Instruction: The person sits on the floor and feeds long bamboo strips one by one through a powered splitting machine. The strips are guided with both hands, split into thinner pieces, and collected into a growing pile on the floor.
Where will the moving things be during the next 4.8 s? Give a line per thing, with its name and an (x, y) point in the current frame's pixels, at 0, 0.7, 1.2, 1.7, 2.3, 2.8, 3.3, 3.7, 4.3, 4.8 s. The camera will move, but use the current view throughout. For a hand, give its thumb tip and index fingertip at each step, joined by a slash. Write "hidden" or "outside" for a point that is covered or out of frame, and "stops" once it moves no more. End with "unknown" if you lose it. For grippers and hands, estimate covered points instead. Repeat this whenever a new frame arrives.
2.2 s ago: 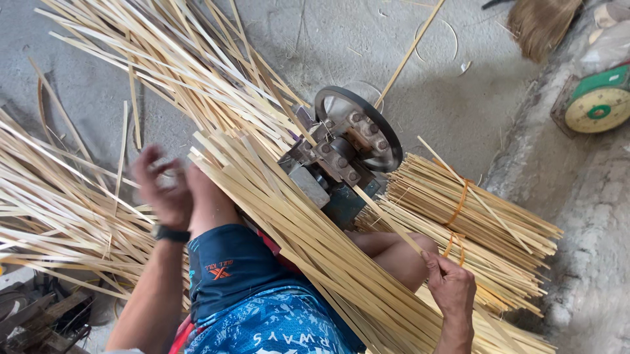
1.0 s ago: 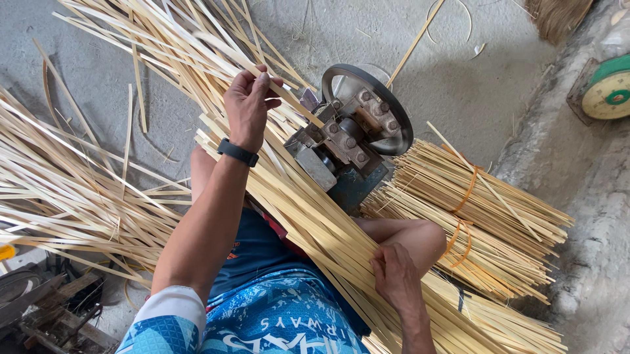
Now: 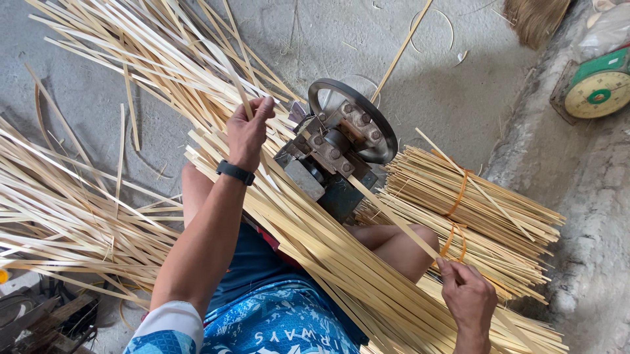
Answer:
thin bamboo strip: (239, 90) (257, 89) (216, 81) (7, 203) hidden hidden hidden hidden hidden hidden
thin bamboo strip: (433, 256) (326, 158) (226, 90) (7, 203) hidden hidden hidden hidden hidden hidden
thin bamboo strip: hidden hidden hidden (438, 277) (454, 270) (445, 263) (373, 198) (283, 124) (214, 74) (216, 70)
brownish bamboo strip: hidden hidden hidden hidden hidden hidden hidden hidden (437, 274) (451, 265)
left hand: (268, 100)/(269, 105) (276, 92)/(284, 99) (227, 82)/(238, 81) (4, 199)/(22, 192) (137, 258)/(83, 282) (215, 130)/(193, 112) (278, 109)/(283, 112) (282, 111)/(284, 111) (221, 86)/(230, 81) (219, 83)/(204, 77)
right hand: (443, 264)/(450, 269) (420, 252)/(424, 257) (371, 261)/(374, 256) (441, 279)/(442, 279) (492, 299)/(497, 307) (470, 283)/(477, 292) (431, 255)/(436, 259) (380, 246)/(383, 243) (460, 283)/(465, 287) (482, 287)/(491, 295)

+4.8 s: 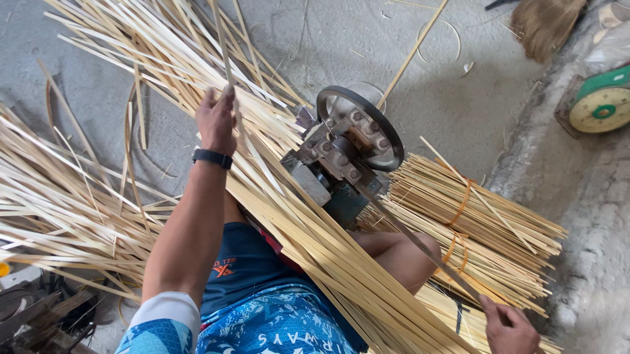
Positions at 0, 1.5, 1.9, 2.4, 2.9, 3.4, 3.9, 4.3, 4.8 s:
brownish bamboo strip: (453, 275) (261, 105) (228, 78) (209, 78) (179, 74) stops
pale yellow bamboo strip: hidden hidden hidden (419, 288) (376, 248) (385, 267) (383, 262) (375, 255) (387, 210)
left hand: (230, 87)/(216, 80) (274, 108)/(273, 100) (225, 88)/(237, 84) (235, 85)/(223, 74) (319, 229)/(320, 220) (331, 250)/(340, 233) (334, 266)/(326, 253) (321, 259)/(316, 257) (222, 207)/(232, 205)
right hand: (483, 298)/(492, 307) (374, 263)/(376, 263) (370, 269)/(372, 265) (408, 285)/(410, 280) (367, 251)/(370, 242) (372, 268)/(372, 262) (395, 272)/(399, 258) (403, 259)/(414, 258) (523, 254)/(518, 256)

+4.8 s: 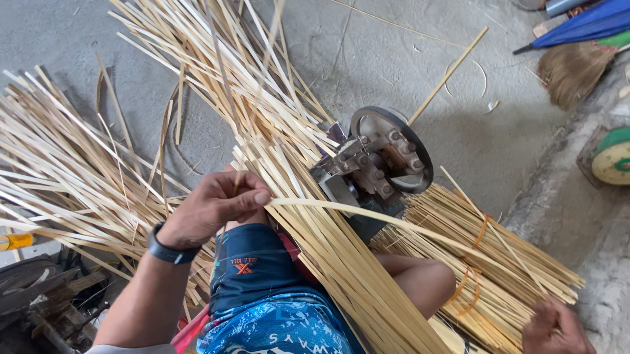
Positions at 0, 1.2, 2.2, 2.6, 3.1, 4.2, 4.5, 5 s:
pale yellow bamboo strip: (413, 228) (454, 67) hidden hidden hidden hidden hidden hidden
thin bamboo strip: hidden hidden hidden hidden (476, 322) (390, 213) (308, 98) (260, 68)
left hand: (267, 201)/(273, 202) (88, 217)/(62, 226) (291, 232)/(291, 222) (298, 266)/(313, 256) (263, 180)/(269, 174) (321, 122)/(314, 117) (322, 102)/(327, 106) (274, 75)/(277, 62)
right hand: (544, 292)/(539, 295) (529, 209)/(531, 192) (367, 283)/(373, 275) (378, 283)/(381, 279) (496, 346)/(500, 348) (443, 276)/(450, 279) (378, 299)/(383, 284) (441, 325)/(433, 325)

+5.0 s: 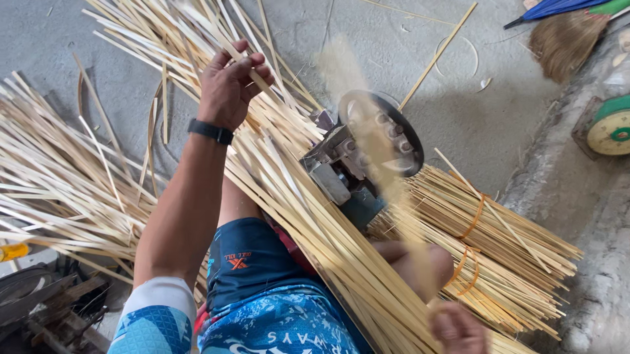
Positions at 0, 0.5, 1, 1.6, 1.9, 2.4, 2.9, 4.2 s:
thin bamboo strip: (236, 57) (349, 109) (155, 99) (225, 90) (261, 64) (287, 58) (293, 61) (234, 66)
tan bamboo strip: (394, 192) (374, 142) (169, 129) (227, 116) (259, 104) (291, 79) (294, 80) (240, 89)
thin bamboo strip: hidden hidden hidden (436, 289) (464, 286) (401, 213) (321, 121) (237, 80)
left hand: (251, 63)/(254, 49) (339, 238)/(348, 226) (197, 155)/(213, 155) (258, 144)/(261, 146) (282, 119)/(286, 121) (316, 100)/(316, 109) (308, 87)/(316, 95) (260, 88)/(262, 96)
right hand: (439, 307)/(431, 307) (443, 69)/(443, 73) (324, 251)/(329, 246) (416, 273)/(417, 270) (465, 287)/(469, 287) (440, 252)/(442, 245) (409, 252)/(413, 249) (465, 314)/(470, 322)

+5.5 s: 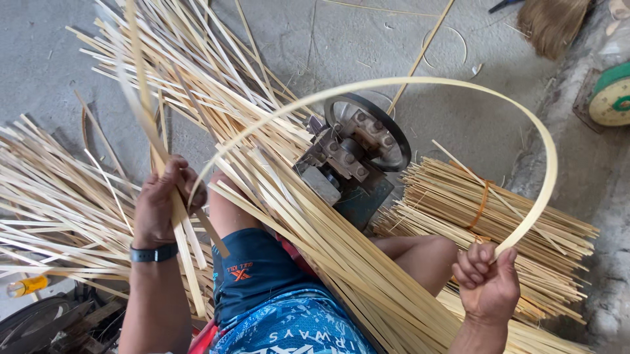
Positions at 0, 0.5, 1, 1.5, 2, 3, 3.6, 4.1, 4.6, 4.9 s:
thin bamboo strip: (143, 123) (52, 145) (23, 235) hidden hidden hidden hidden hidden hidden hidden
tan bamboo strip: (153, 133) (63, 159) (40, 245) hidden hidden hidden hidden hidden hidden hidden
thin bamboo strip: (157, 148) (63, 159) (40, 245) hidden hidden hidden hidden hidden hidden hidden
flexible yellow bamboo strip: (423, 80) (379, 91) (384, 11) hidden hidden hidden hidden hidden hidden hidden
thin bamboo strip: hidden hidden hidden hidden hidden (468, 269) (378, 195) (287, 105) (244, 89) (229, 89)
thin bamboo strip: hidden hidden hidden hidden hidden hidden hidden hidden (421, 278) (474, 277)
left hand: (169, 162)/(184, 164) (80, 159)/(99, 164) (75, 232)/(72, 248) (160, 252)/(128, 265) (203, 192)/(181, 181) (285, 152)/(284, 142) (304, 113)/(309, 110) (299, 109)/(303, 105) (259, 97)/(267, 91) (243, 103)/(248, 99)
right hand: (523, 250)/(489, 263) (539, 226)/(515, 222) (489, 128)/(488, 119) (344, 198)/(342, 187) (348, 276)/(355, 256) (497, 287)/(505, 293) (451, 252)/(457, 252) (360, 263)/(366, 253) (419, 277)/(420, 272) (488, 290)/(493, 288)

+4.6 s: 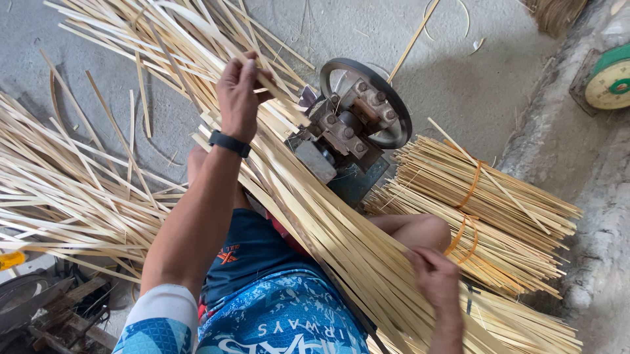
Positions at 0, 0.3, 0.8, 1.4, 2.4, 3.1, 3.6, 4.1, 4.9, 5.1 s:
thin bamboo strip: (231, 51) (214, 51) (255, 39) (265, 38) (213, 40) (228, 52) (228, 48) (229, 53) (239, 49) (242, 51)
thin bamboo strip: (413, 258) (465, 257) (392, 189) (301, 98) (219, 50) (234, 62) (234, 58) (236, 62) (246, 59) (249, 59)
thin bamboo strip: hidden hidden hidden hidden (460, 258) (471, 258) (403, 201) (312, 119) hidden hidden
dark brown bamboo strip: hidden hidden hidden hidden hidden hidden hidden hidden (465, 276) (477, 265)
left hand: (249, 61)/(257, 55) (230, 67)/(236, 63) (290, 81)/(288, 84) (290, 69)/(297, 76) (225, 56)/(241, 63) (250, 70)/(253, 79) (251, 66)/(253, 81) (255, 67)/(255, 76) (265, 67)/(267, 74) (269, 67)/(269, 72)
right hand: (411, 257)/(412, 252) (478, 270)/(483, 268) (448, 238)/(452, 237) (416, 234)/(420, 235) (495, 280)/(499, 283) (488, 271)/(495, 280) (449, 244)/(455, 247) (398, 237)/(401, 230) (468, 279)/(471, 276) (498, 285)/(504, 288)

